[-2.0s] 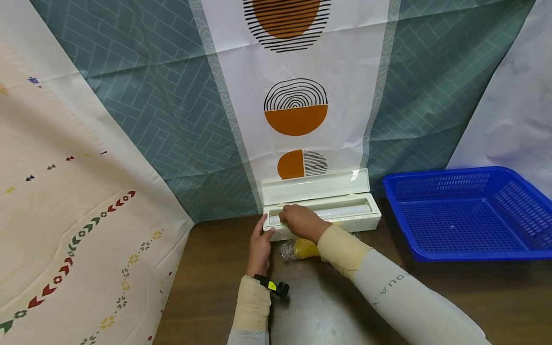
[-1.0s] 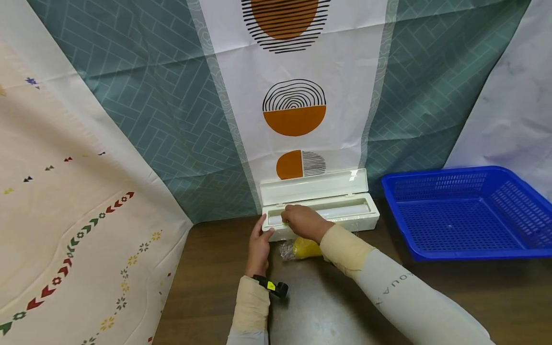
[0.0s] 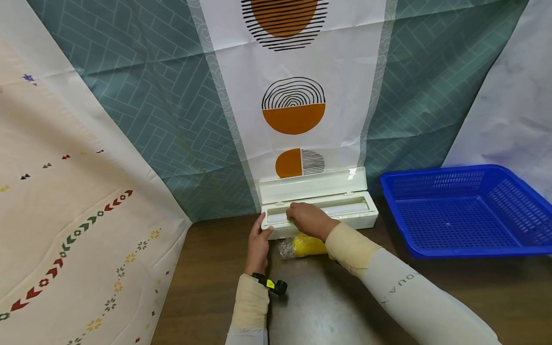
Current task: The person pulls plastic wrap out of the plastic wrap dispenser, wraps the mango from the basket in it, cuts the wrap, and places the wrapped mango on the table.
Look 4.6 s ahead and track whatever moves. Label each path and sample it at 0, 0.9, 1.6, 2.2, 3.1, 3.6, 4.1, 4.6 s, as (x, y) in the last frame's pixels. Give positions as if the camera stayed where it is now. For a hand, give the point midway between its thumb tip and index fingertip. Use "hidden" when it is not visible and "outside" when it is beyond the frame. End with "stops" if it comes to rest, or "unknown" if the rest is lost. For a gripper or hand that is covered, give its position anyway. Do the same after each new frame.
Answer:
small green slide cutter: (290, 219) (296, 218) (301, 217) (305, 217) (308, 216) hidden hidden hidden
right hand: (288, 221) (295, 220) (299, 220) (303, 219) (306, 218) stops

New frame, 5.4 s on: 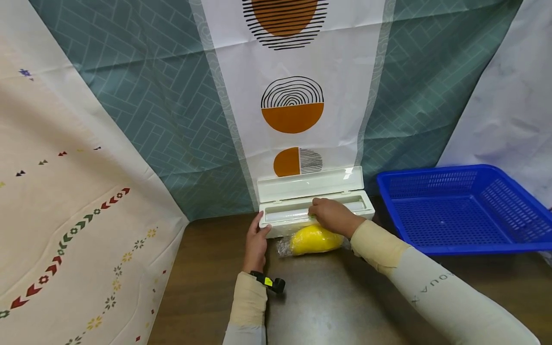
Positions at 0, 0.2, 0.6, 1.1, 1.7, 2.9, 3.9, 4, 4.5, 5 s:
right hand: (309, 217) (310, 217) (310, 217) (312, 216) (314, 216) (323, 216) (328, 215) (329, 214) (333, 214) (334, 214)

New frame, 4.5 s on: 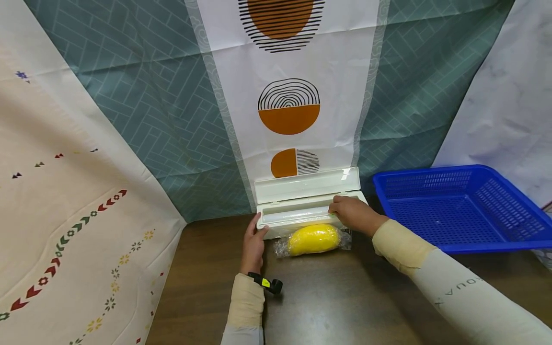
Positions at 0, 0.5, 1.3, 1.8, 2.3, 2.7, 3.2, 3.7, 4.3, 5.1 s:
right hand: (330, 215) (331, 215) (335, 214) (337, 214) (338, 213) (339, 213) (342, 213) (344, 212) (348, 212) (352, 211)

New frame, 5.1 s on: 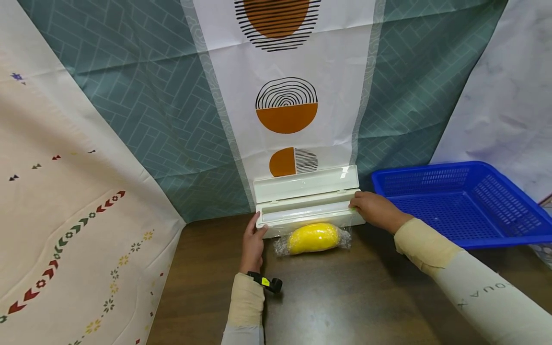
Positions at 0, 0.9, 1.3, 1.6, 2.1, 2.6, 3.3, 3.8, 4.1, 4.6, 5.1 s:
right hand: (351, 209) (354, 209) (355, 209) (356, 208) (361, 207) (361, 207) (359, 208) (352, 205) (344, 215) (328, 231) (316, 235)

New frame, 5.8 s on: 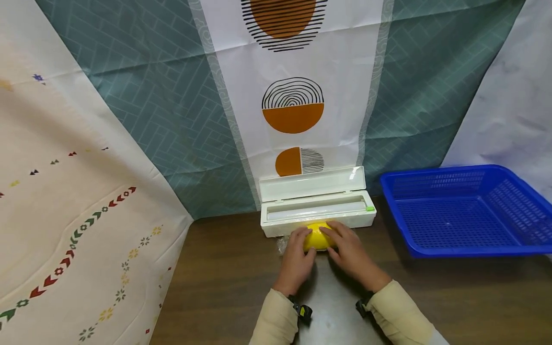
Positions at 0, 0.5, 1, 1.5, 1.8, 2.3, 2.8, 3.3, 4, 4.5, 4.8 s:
yellow mango in plastic wrap: (317, 237) (318, 237) (320, 238) (321, 245) (321, 247) (323, 252) (326, 256) (328, 262) (329, 269) (327, 263) (324, 260)
left hand: (310, 239) (310, 239) (310, 240) (313, 245) (314, 248) (315, 253) (318, 259) (319, 265) (322, 277) (322, 258) (326, 252)
right hand: (321, 239) (322, 239) (323, 240) (324, 244) (323, 248) (324, 251) (327, 255) (330, 261) (330, 266) (326, 250) (324, 246)

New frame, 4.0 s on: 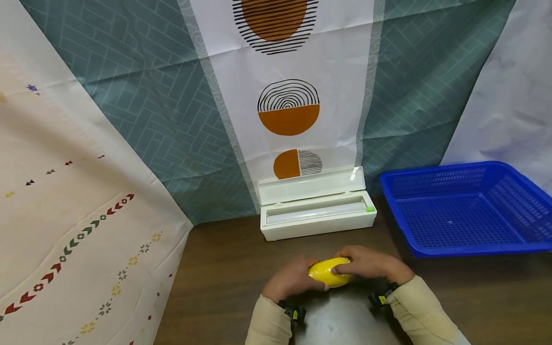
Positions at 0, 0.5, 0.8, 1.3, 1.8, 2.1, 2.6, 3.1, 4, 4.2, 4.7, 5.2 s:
yellow mango in plastic wrap: (329, 271) (328, 265) (325, 263) (321, 255) (320, 253) (320, 252) (321, 251) (322, 250) (326, 246) (328, 246) stops
left hand: (323, 279) (323, 261) (326, 254) (324, 245) (320, 246) (321, 249) (320, 249) (319, 250) (324, 249) stops
right hand: (331, 268) (326, 252) (324, 248) (325, 236) (315, 244) (315, 244) (316, 242) (316, 242) (325, 231) (331, 227) stops

